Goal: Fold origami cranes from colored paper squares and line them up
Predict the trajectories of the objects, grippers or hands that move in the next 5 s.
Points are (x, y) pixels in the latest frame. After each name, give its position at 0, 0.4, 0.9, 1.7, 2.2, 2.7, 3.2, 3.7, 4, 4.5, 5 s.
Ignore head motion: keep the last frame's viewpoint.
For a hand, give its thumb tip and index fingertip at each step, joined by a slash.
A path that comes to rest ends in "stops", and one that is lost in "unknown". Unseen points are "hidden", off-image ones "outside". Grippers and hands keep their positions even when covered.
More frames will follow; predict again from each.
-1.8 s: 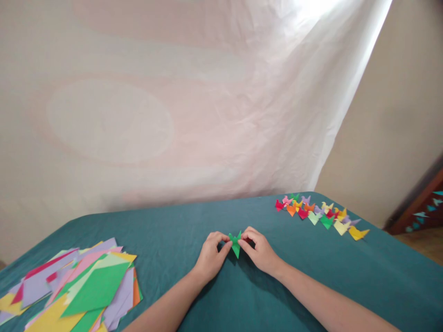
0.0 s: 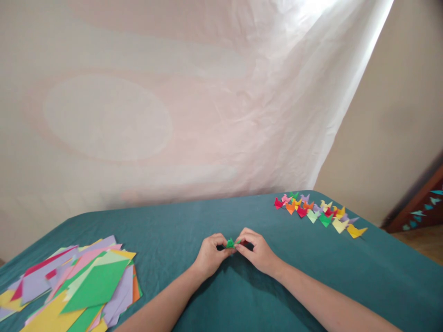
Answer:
left hand: (235, 249)/(230, 255) (230, 247)/(233, 238) (221, 247)/(230, 237) (230, 249)/(232, 243) (230, 250)/(232, 245) (221, 249)/(230, 238) stops
right hand: (237, 245)/(235, 248) (239, 240)/(238, 243) (239, 245)/(237, 247) (238, 249)/(235, 241) (236, 252)/(233, 239) (241, 249)/(237, 238) (243, 246)/(240, 239) (241, 243)/(239, 244) (241, 242)/(240, 243) (241, 241)/(239, 239) (242, 235)/(239, 238)

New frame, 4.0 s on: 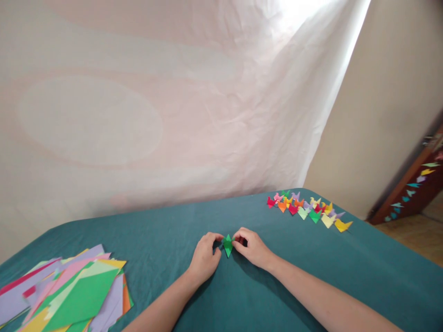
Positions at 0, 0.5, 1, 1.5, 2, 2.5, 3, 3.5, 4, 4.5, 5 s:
green origami crane: (228, 244) (228, 245) (228, 241) (230, 240) (238, 229) (297, 206) (364, 210) (352, 221) (353, 221) (354, 226) (354, 226)
right hand: (235, 243)/(234, 244) (235, 242)/(232, 241) (236, 236)/(233, 239) (238, 234)/(236, 240) (247, 223)/(244, 227) (308, 203)/(305, 202) (375, 208)/(374, 209) (362, 218)/(359, 218) (363, 218)/(361, 218) (309, 197)/(304, 198) (221, 253)/(223, 263)

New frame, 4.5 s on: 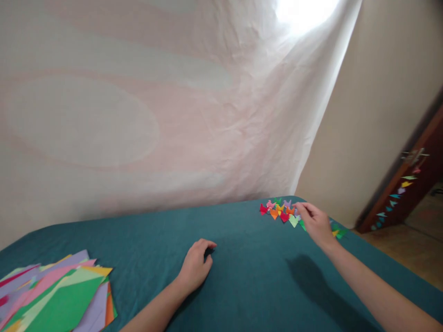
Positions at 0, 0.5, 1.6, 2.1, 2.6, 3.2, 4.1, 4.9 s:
green paper square: (51, 290) (51, 290) hidden hidden hidden (201, 264) (154, 244) (79, 302)
white paper square: hidden hidden hidden hidden hidden (211, 258) (201, 269) (204, 265)
right hand: (299, 206)/(294, 207) (212, 261)/(213, 272) (214, 267)/(211, 274) (214, 266)/(212, 272) (213, 267)/(210, 269) (216, 261)/(212, 263) (217, 259)/(213, 259) (219, 255)/(215, 256)

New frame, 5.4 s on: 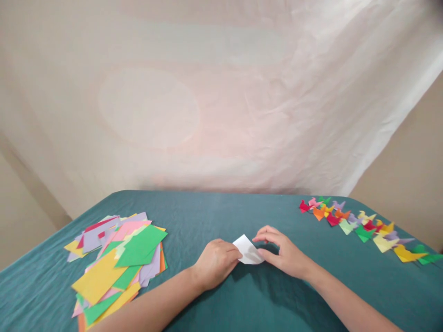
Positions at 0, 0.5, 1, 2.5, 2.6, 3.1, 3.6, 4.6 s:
left hand: (238, 259)/(244, 260) (241, 259)/(247, 253) (246, 270)/(253, 247) (255, 290)/(252, 256) (255, 290)/(252, 256) unknown
right hand: (261, 253)/(255, 244) (255, 259)/(264, 269) (253, 246)/(255, 253) (256, 258)/(248, 251) (255, 258)/(248, 252) (255, 258)/(247, 253) (255, 258)/(248, 253) (261, 271)/(249, 261)

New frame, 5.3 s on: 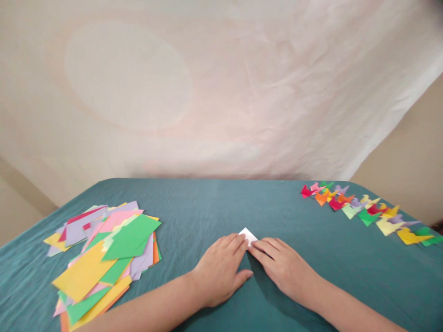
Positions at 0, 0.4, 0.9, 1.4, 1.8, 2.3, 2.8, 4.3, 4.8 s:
left hand: (253, 274)/(251, 245) (253, 274)/(251, 245) (253, 274)/(252, 243) (253, 274)/(252, 245) (250, 271)/(250, 245) (251, 274)/(251, 246) (250, 274)/(255, 249) (225, 252)/(230, 237) (234, 251)/(240, 237)
right hand: (262, 262)/(249, 250) (262, 261)/(249, 251) (267, 256)/(258, 251) (258, 266)/(248, 250) (256, 269)/(248, 252) (262, 266)/(257, 254) (272, 268)/(270, 259) (265, 259)/(258, 257) (266, 254)/(258, 240)

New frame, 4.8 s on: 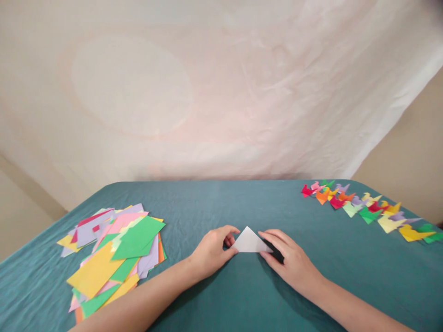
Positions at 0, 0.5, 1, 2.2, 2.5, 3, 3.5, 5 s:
white paper square: (249, 242) (250, 246) (258, 256) (253, 233) (253, 237) (252, 239) (249, 244) (250, 232)
left hand: (235, 249)/(241, 236) (238, 246)/(242, 234) (237, 244)/(240, 247) (238, 239)/(240, 228) (239, 241)/(241, 241) (240, 246)/(244, 247) (237, 259)/(239, 259) (236, 251)/(239, 248)
right hand: (267, 252)/(259, 239) (269, 248)/(260, 248) (269, 253)/(259, 246) (268, 243)/(271, 248) (266, 247)/(267, 248) (262, 255)/(259, 249) (265, 255)/(259, 254) (265, 245)/(255, 244)

